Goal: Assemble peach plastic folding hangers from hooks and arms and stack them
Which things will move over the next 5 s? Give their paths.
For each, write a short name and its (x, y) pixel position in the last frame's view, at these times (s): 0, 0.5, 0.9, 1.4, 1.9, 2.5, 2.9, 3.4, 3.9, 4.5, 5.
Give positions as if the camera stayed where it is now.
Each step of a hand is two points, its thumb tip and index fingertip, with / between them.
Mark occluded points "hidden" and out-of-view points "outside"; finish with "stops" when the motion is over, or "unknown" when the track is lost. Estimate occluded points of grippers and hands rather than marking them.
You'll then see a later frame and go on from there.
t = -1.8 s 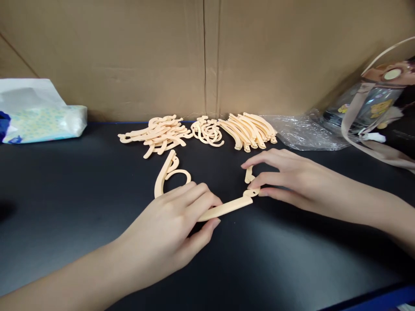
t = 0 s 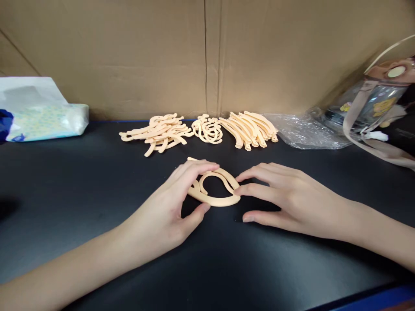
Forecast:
assembled peach folding hanger: (215, 187) (187, 188) (134, 177) (132, 172) (118, 179) stops
peach notched hanger end piece: hidden hidden hidden hidden hidden hidden hidden hidden (129, 133) (128, 113) (213, 170)
left hand: (207, 200)/(220, 169) (183, 204)/(189, 171) (132, 191)/(141, 164) (130, 188)/(140, 158) (178, 179)/(179, 151) (178, 166)/(174, 146) (164, 158)/(164, 147) (125, 134)/(128, 126) (129, 138)/(129, 133) (122, 126)/(117, 130) (191, 184)/(189, 181)
right hand: (246, 216)/(237, 199) (248, 216)/(232, 198) (247, 215)/(233, 200) (249, 215)/(234, 201) (248, 215)/(232, 201) (251, 220)/(233, 203) (253, 221)/(234, 204) (253, 221)/(234, 203) (251, 220)/(233, 203) (251, 220)/(233, 202) (259, 184)/(247, 169)

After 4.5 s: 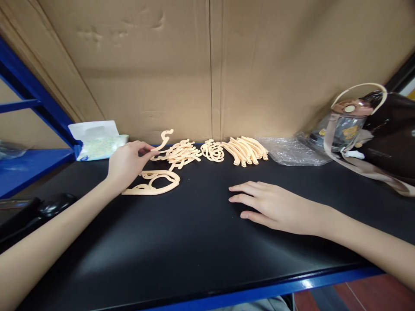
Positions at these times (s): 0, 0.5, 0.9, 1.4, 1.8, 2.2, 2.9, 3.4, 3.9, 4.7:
peach notched hanger end piece: (162, 142) (218, 178) (231, 209) stops
peach notched hanger end piece: (161, 158) (161, 158) (161, 158) (164, 158) (170, 159) (168, 157) (226, 181) (234, 215) stops
peach plastic hanger hook: hidden hidden hidden hidden hidden hidden hidden hidden (213, 149) (219, 129)
left hand: (158, 150)/(153, 153) (203, 187)/(201, 186) (211, 214)/(214, 207) (169, 155)/(171, 152) (172, 159)/(173, 159) (178, 155)/(176, 157) (203, 184)/(202, 187) (207, 209)/(212, 215) (211, 226)/(217, 212) (211, 216)/(218, 217)
right hand: (243, 214)/(232, 204) (249, 190)/(242, 180) (249, 183)/(243, 181) (251, 185)/(244, 183) (250, 185)/(243, 183) (250, 187)/(242, 184) (250, 184)/(243, 182) (247, 181)/(241, 179) (216, 150)/(217, 153) (220, 132)/(222, 138)

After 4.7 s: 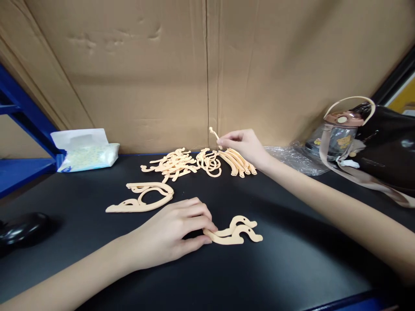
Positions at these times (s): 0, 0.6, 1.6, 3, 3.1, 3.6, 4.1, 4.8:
peach notched hanger end piece: (234, 238) (236, 264) stops
peach plastic hanger hook: (217, 139) (225, 209) (227, 227) (229, 236) (228, 237) (223, 249) stops
peach curved hanger arm: hidden hidden hidden (233, 179) (232, 179) (227, 211) (233, 213) (219, 206)
peach curved hanger arm: hidden hidden hidden (230, 162) (231, 162) (239, 197) (228, 187) (225, 188)
left hand: (209, 238)/(217, 239) (201, 227)/(214, 229) (204, 231)/(217, 231) (204, 239)/(219, 242) (204, 239)/(219, 241) (206, 234)/(221, 229) (208, 231)/(222, 227) (202, 209)/(198, 210)
right hand: (218, 142)/(220, 148) (237, 210)/(239, 212) (243, 158)/(242, 156) (239, 165)/(232, 155) (236, 166)/(233, 161) (238, 210)/(244, 206) (230, 190)/(224, 186) (230, 191)/(224, 184)

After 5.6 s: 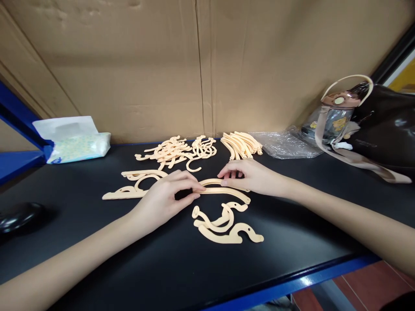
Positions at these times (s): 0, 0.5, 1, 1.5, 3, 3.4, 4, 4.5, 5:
peach plastic hanger hook: (219, 227) (219, 227) (219, 227) (216, 214) (250, 162) (246, 165) (238, 169) stops
peach curved hanger arm: (225, 191) (216, 185) (215, 183) (215, 183) (224, 186) (214, 191) (210, 196) (211, 199) (211, 199)
left hand: (199, 192)/(205, 193) (200, 191)/(204, 183) (199, 202)/(210, 202) (201, 212)/(198, 216) (200, 201)/(213, 193) (198, 195)/(206, 189) (195, 198)/(205, 198) (193, 197)/(201, 198) (201, 196)/(204, 194)
right hand: (221, 184)/(219, 180) (227, 185)/(217, 176) (235, 208)/(221, 204) (231, 214)/(217, 203) (237, 164)/(255, 162) (236, 172)/(241, 172) (236, 163)/(239, 180) (237, 161)/(235, 172) (237, 161)/(231, 174)

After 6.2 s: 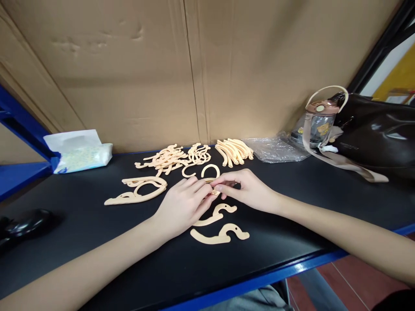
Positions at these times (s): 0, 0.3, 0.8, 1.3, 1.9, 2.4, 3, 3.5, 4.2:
peach plastic hanger hook: (213, 175) (215, 172) (219, 167) (210, 172) (207, 174) (213, 177) (217, 180) (218, 173) (212, 176)
peach curved hanger arm: (207, 195) (206, 196) (201, 199) (196, 198) (196, 195) (193, 194) (180, 188) (179, 184) (185, 204)
right hand: (217, 189)/(210, 189) (216, 194)/(208, 188) (217, 189)/(211, 179) (215, 186)/(213, 184) (215, 186)/(213, 185) (214, 195)/(214, 189) (213, 199)/(216, 197) (214, 194)/(219, 191) (214, 199)/(219, 191)

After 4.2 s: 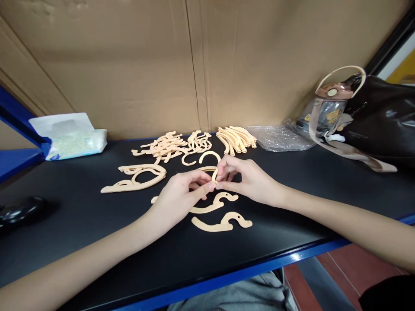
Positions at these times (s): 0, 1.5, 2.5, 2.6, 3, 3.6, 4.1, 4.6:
peach plastic hanger hook: (214, 163) (198, 154) (205, 159) (211, 161) (211, 161) (213, 164) (215, 169) (216, 169)
peach curved hanger arm: (185, 192) (181, 181) (186, 186) (193, 190) (190, 192) (187, 193) (187, 196) (188, 196)
peach curved hanger arm: (209, 168) (219, 176) (221, 176) (224, 179) (228, 180) (230, 178) stops
left hand: (219, 185)/(216, 188) (200, 165)/(199, 167) (206, 171)/(205, 178) (210, 176)/(209, 182) (211, 175)/(212, 178) (211, 176)/(214, 182) (212, 182)/(216, 183) (213, 181)/(218, 183)
right hand: (216, 187)/(221, 179) (222, 181)/(222, 171) (221, 182)/(220, 177) (219, 186)/(219, 180) (218, 187)/(221, 184) (217, 189)/(220, 185) (217, 189)/(218, 186) (218, 193)/(219, 189)

